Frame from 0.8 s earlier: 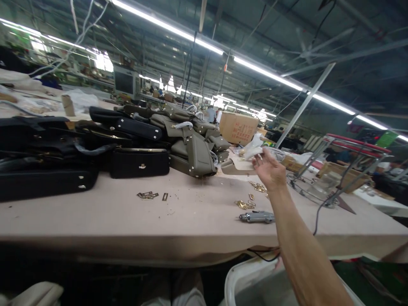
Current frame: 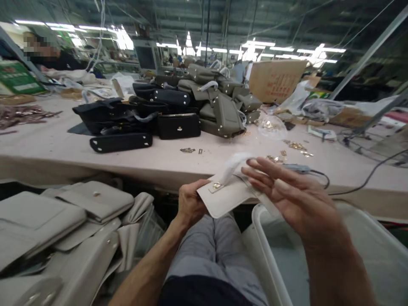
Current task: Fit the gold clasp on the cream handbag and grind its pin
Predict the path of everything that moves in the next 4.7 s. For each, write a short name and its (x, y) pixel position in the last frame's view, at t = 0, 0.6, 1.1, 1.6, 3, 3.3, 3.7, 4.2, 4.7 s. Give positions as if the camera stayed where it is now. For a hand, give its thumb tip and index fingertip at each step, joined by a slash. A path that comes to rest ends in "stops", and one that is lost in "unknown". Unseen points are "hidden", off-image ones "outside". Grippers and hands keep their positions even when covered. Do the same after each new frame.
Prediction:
cream handbag: (229, 191) (208, 225) (210, 249) (212, 258) (207, 252) (207, 249) (208, 249) (213, 256) (207, 253)
left hand: (213, 192)/(214, 185) (200, 230)/(197, 219) (205, 250)/(203, 239) (206, 257)/(203, 247) (189, 257)/(191, 251) (187, 230)/(183, 216) (189, 205)/(186, 202) (213, 227)/(211, 225) (214, 232)/(212, 228)
right hand: (276, 183)/(263, 160) (222, 239)/(224, 231) (226, 253)/(222, 251) (227, 264)/(221, 256) (229, 229)/(238, 218) (225, 232)/(228, 221) (229, 232)/(228, 226) (229, 232)/(226, 227) (225, 228)/(223, 223)

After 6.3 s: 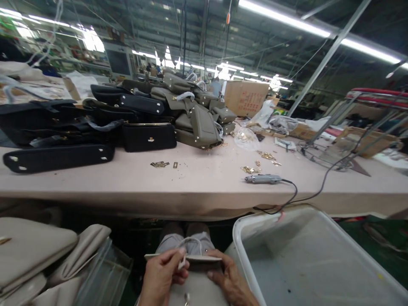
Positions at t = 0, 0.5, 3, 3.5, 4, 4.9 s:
left hand: (187, 248)/(186, 255) (190, 265)/(186, 265) unknown
right hand: (210, 277)/(207, 258) (232, 201)/(232, 194) (258, 169)/(259, 169) (256, 174)/(254, 171) (253, 170)/(251, 170) (253, 174)/(249, 171)

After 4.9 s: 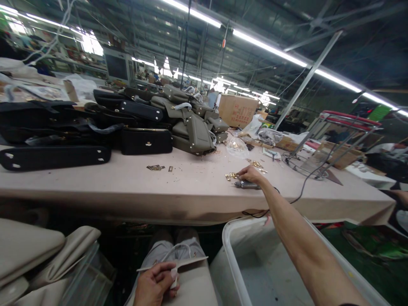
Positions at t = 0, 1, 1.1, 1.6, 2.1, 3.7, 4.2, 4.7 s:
gold clasp: (237, 175) (180, 285) (178, 285) (178, 287) (178, 291) hidden hidden (175, 274)
right hand: (242, 179)/(238, 177) (178, 270)/(180, 265) (177, 273)/(180, 269) (175, 285)/(177, 278) (175, 281)/(180, 277) unknown

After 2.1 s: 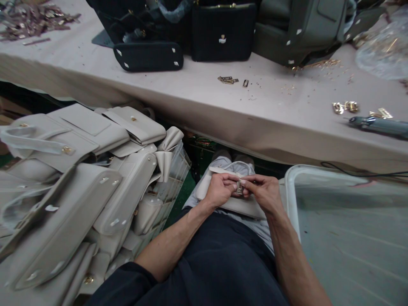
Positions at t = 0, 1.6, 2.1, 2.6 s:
gold clasp: (239, 187) hidden hidden (237, 177)

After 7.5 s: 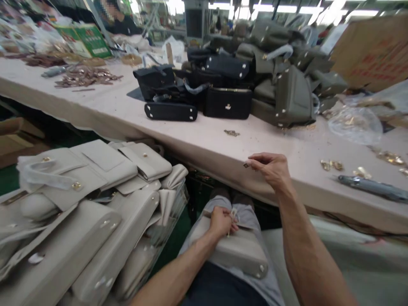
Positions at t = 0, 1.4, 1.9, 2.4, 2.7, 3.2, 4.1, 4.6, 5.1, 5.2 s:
cream handbag: (229, 247) (233, 250) (233, 251) (233, 252) (233, 249) (235, 246) (231, 246) (232, 243) (234, 240) (234, 238)
small rectangular metal backing plate: (246, 165) (237, 217) (239, 215) (239, 219) (237, 215) (238, 213) stops
gray corded rotary tool: (373, 188) (373, 188) (373, 188) (373, 188) (373, 188) (373, 188) (352, 168) (339, 157) (352, 157) (356, 157)
left hand: (235, 216)/(235, 219) (237, 221)/(243, 221) unknown
right hand: (245, 161)/(247, 160) (240, 212)/(236, 210) (242, 216)/(238, 209) (241, 217)/(235, 212) (242, 218)/(237, 214) (252, 210)/(250, 201) unknown

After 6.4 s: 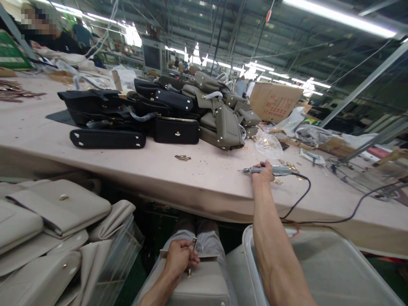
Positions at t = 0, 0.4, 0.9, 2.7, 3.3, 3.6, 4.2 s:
gray corded rotary tool: (268, 171) (273, 174) (275, 177) (280, 184) (278, 182) (276, 180) (272, 175)
right hand: (266, 161)/(267, 165) (270, 164)/(271, 167) (271, 167)/(274, 171) (278, 174)/(280, 177) (273, 172)/(277, 175) unknown

